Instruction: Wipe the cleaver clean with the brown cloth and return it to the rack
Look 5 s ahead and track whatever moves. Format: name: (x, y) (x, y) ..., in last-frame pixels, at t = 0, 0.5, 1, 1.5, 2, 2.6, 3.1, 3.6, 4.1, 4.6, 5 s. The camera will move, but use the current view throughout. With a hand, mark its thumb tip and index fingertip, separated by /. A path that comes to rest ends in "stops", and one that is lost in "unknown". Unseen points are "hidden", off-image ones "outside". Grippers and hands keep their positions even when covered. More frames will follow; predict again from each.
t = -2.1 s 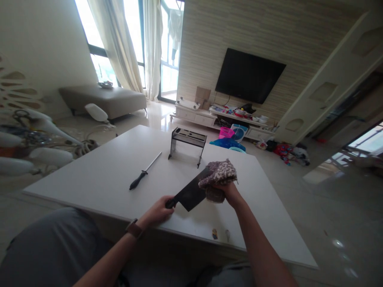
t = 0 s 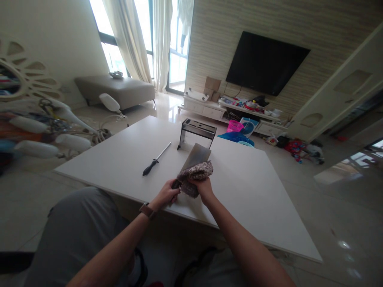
metal cleaver with black handle: (193, 163) (194, 162) (195, 160) (195, 166) (198, 167) (199, 178) (190, 159) (194, 168) (198, 180) (190, 168) (189, 157)
brown patterned cloth: (195, 175) (194, 176) (197, 173) (208, 171) (207, 172) (222, 167) (198, 164) (218, 150) (218, 160) (209, 158) (195, 166)
right hand: (187, 180)/(192, 175) (185, 182)/(191, 177) (191, 177)/(196, 172) (201, 171)/(204, 167) (200, 174)/(205, 170) (216, 165)/(219, 164) (190, 166)/(196, 162) (212, 151)/(215, 149) (213, 167)/(216, 159) (201, 161)/(206, 157) (187, 168)/(193, 163)

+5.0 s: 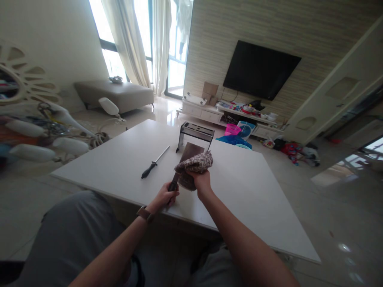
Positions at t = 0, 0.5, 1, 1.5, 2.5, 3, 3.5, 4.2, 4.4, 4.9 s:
right hand: (186, 170)/(192, 165) (183, 173)/(189, 168) (182, 175)/(188, 169) stops

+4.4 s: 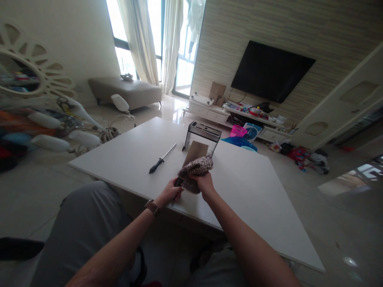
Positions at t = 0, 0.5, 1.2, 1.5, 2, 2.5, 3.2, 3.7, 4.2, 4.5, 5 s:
metal cleaver with black handle: (193, 158) (193, 157) (191, 160) (192, 158) (191, 157) (194, 163) (199, 171) (201, 178) (203, 182) stops
brown patterned cloth: (196, 170) (195, 170) (205, 165) (194, 171) (192, 170) (209, 164) (221, 159) (223, 162) stops
left hand: (185, 188)/(182, 185) (185, 188)/(183, 185) (185, 188)/(183, 185) (183, 187)/(181, 184) (184, 187)/(181, 185) (186, 189)/(184, 186) (187, 193)/(187, 189) (186, 196)/(187, 192) stops
right hand: (188, 175)/(193, 170) (188, 175)/(193, 170) (198, 168)/(203, 163) (187, 174)/(192, 169) (185, 176)/(191, 170) (200, 167)/(204, 163) (213, 161)/(217, 159) (215, 167)/(219, 161) (219, 171)/(222, 162) stops

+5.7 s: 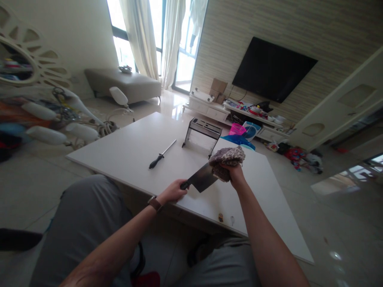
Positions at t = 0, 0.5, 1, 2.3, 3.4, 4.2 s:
metal cleaver with black handle: (203, 177) (207, 179) (210, 183) (210, 189) (206, 186) (202, 178)
brown patterned cloth: (227, 160) (234, 157) (241, 161) (231, 170) (225, 174) (221, 159)
right hand: (220, 164)/(224, 159) (227, 160)/(230, 154) (235, 168)/(236, 159) (231, 179)/(231, 168) (224, 181)/(222, 174) (219, 163)/(221, 160)

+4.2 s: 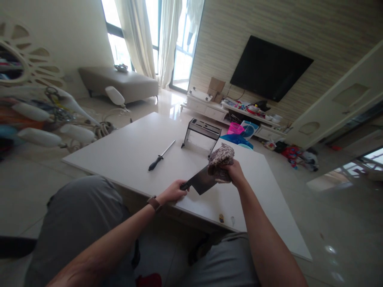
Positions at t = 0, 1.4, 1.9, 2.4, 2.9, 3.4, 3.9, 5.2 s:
metal cleaver with black handle: (202, 179) (210, 145) (210, 145) (210, 145) (210, 146) (210, 147) stops
brown patterned cloth: (221, 160) (206, 157) (207, 157) (206, 157) (207, 158) stops
left hand: (186, 194)/(189, 191) (185, 168)/(187, 165) (186, 169)/(187, 165) (186, 169)/(186, 166) (185, 170)/(186, 167) stops
right hand: (219, 165)/(221, 161) (197, 157)/(201, 154) (198, 157)/(202, 154) (198, 157)/(202, 155) (198, 158)/(201, 156) stops

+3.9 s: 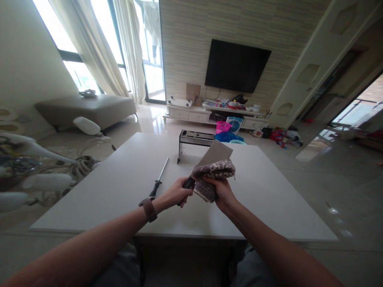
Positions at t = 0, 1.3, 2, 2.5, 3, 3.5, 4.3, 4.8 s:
metal cleaver with black handle: (211, 161) (210, 161) (208, 161) (210, 159) (208, 170) (209, 162) stops
brown patterned cloth: (212, 175) (212, 176) (210, 176) (215, 170) (224, 167) (210, 176) stops
right hand: (203, 177)/(205, 173) (203, 178)/(204, 174) (202, 178)/(204, 174) (209, 171)/(212, 168) (215, 169)/(216, 166) (202, 178)/(204, 175) stops

